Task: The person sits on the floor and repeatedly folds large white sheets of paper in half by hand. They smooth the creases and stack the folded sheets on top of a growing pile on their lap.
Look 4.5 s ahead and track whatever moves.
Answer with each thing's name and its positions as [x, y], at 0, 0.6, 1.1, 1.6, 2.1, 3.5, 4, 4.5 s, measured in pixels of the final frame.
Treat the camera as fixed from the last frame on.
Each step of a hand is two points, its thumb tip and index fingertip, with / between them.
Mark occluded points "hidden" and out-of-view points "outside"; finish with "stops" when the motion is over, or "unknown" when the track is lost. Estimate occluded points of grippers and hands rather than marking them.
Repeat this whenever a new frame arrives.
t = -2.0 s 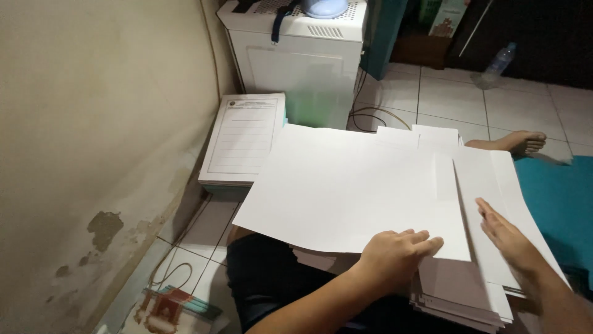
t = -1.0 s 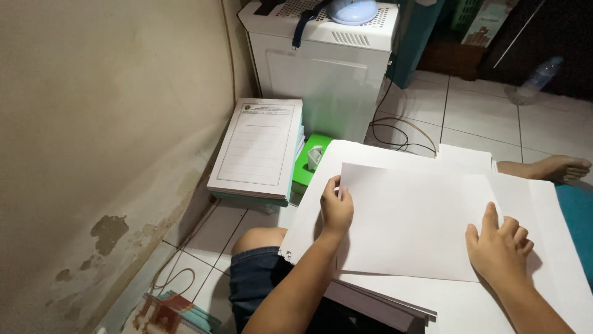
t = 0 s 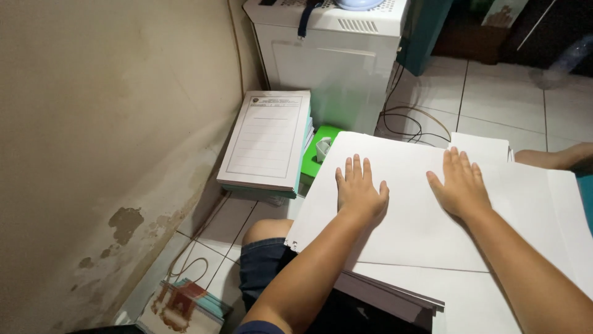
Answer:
white paper folder with printed cover: [422, 209] [428, 212] [427, 210] [428, 214] [426, 214] [417, 223] [433, 214] [391, 142]
left hand: [381, 183]/[366, 163] [383, 185]/[372, 164] [372, 186]/[371, 165] [415, 261]/[419, 234] [411, 216]/[407, 192] [376, 292]/[366, 231] [368, 277]/[360, 233] [291, 213]/[299, 208]
right hand: [427, 172]/[445, 155] [425, 228]/[452, 204] [422, 176]/[441, 159] [459, 243]/[473, 214] [418, 236]/[427, 207] [504, 244]/[509, 244] unknown

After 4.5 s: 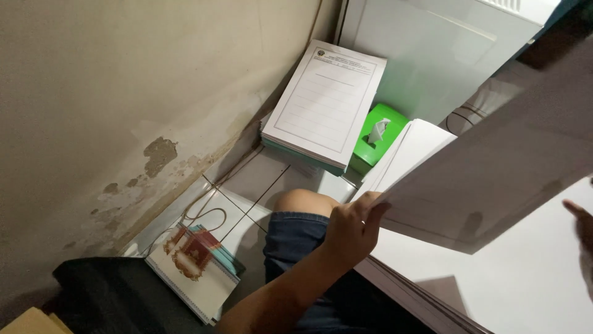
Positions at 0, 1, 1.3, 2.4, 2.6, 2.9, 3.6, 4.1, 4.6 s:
white paper folder with printed cover: [505, 153] [335, 95] [335, 98] stops
white paper folder with printed cover: [524, 269] [524, 269] [524, 269] [524, 269] [524, 269] [530, 258] [536, 263] [528, 258] [529, 254]
left hand: [385, 206]/[385, 200] [297, 145]/[284, 120] [292, 146]/[280, 120] [481, 267]/[494, 260] outside outside outside outside outside/[544, 324]
right hand: [580, 219]/[568, 204] [355, 121]/[374, 106] [331, 143]/[363, 118] [504, 245]/[491, 225] outside outside outside outside outside

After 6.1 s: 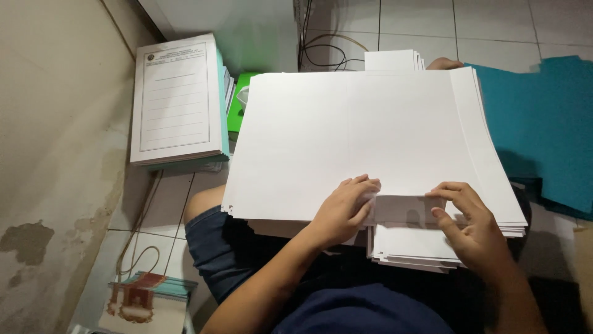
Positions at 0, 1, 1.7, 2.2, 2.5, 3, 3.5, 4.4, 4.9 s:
white paper folder with printed cover: [366, 147] [367, 144] [369, 146] [363, 146] [368, 141] [326, 130] [317, 135] [318, 136] [312, 136]
left hand: [368, 203]/[378, 193] [382, 209]/[384, 211] [386, 217]/[380, 213] [387, 214]/[402, 195] [387, 206]/[404, 186] [378, 197]/[383, 173] [381, 209]/[402, 190] [374, 215]/[399, 192] [385, 204]/[401, 185]
right hand: [436, 212]/[428, 199] [410, 243]/[400, 211] [406, 203]/[413, 171] [509, 193]/[516, 176] [533, 188]/[518, 192] [426, 209]/[427, 171] [400, 148]/[408, 118] [397, 148]/[406, 118] [399, 111]/[409, 86]

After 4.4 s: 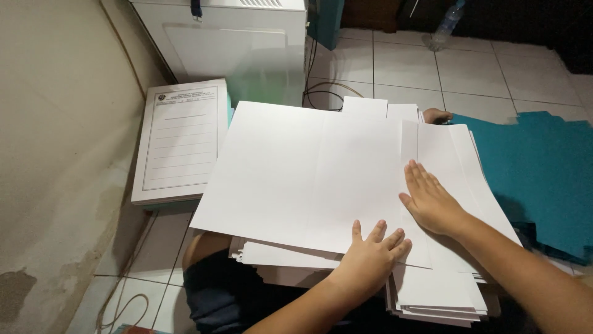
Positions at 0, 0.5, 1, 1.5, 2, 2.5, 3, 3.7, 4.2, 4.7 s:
white paper folder with printed cover: [320, 178] [315, 177] [386, 200] [377, 179] [363, 191] [367, 183] [368, 185] [366, 190] [372, 187] [381, 192]
left hand: [382, 263]/[407, 240] [394, 252]/[408, 232] [401, 301]/[452, 303] [297, 166]/[279, 148] [378, 219]/[359, 179] [326, 173]/[303, 156] [355, 182]/[348, 159] [345, 231]/[328, 200] [311, 168]/[303, 148] [330, 227]/[322, 199]
right hand: [401, 195]/[407, 167] [401, 160]/[408, 136] [474, 187]/[476, 190] [452, 173]/[459, 148] [394, 189]/[394, 165] [395, 156]/[404, 136] [361, 185]/[360, 160] [404, 214]/[416, 183] [368, 156]/[374, 136] [433, 208]/[455, 198]

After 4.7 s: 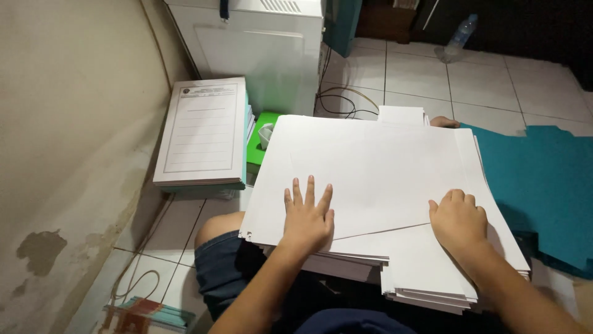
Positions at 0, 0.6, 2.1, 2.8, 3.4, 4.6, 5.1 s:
white paper folder with printed cover: [382, 184] [394, 167] [202, 123] [205, 129] stops
stack of large white die-cut sheets: [394, 246] [394, 246] [394, 246] [394, 246] [394, 246] [386, 186] [391, 169]
left hand: [332, 209]/[326, 185] [322, 231]/[318, 209] [184, 180]/[160, 157] [256, 180]/[249, 163] [343, 284]/[364, 226] [354, 248]/[362, 233] [362, 222]/[370, 212]
right hand: [431, 202]/[453, 194] [485, 156]/[477, 169] [215, 182]/[234, 141] [263, 182]/[263, 150] [492, 288]/[475, 243] [500, 245]/[503, 226] [494, 214]/[491, 198]

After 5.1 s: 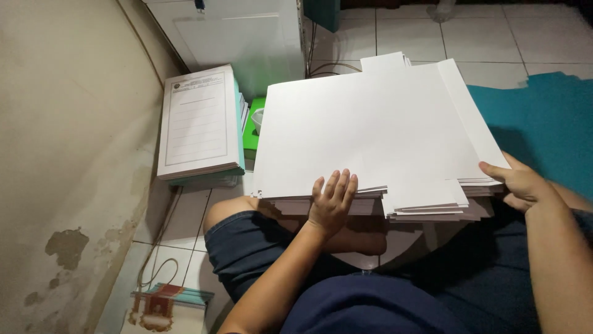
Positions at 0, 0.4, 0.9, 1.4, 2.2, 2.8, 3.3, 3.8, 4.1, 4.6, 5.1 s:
stack of large white die-cut sheets: [375, 135] [371, 121] [373, 113] [363, 104] [355, 102] [379, 125] [370, 130] [370, 125] [366, 133] [353, 116] [356, 132]
left hand: [349, 188]/[355, 177] [347, 180]/[356, 166] [345, 174]/[353, 160] [342, 169]/[348, 154] [343, 168]/[350, 152] [341, 163]/[345, 149] [344, 150]/[347, 140] [366, 173]/[352, 142] [316, 187]/[321, 188] [291, 156]/[293, 171] [289, 183]/[291, 187]
right hand: [481, 165]/[479, 151] [477, 153]/[474, 140] [472, 144]/[469, 133] [465, 138]/[464, 129] [463, 134]/[461, 130] [470, 143]/[458, 156] [466, 142]/[466, 165] unknown

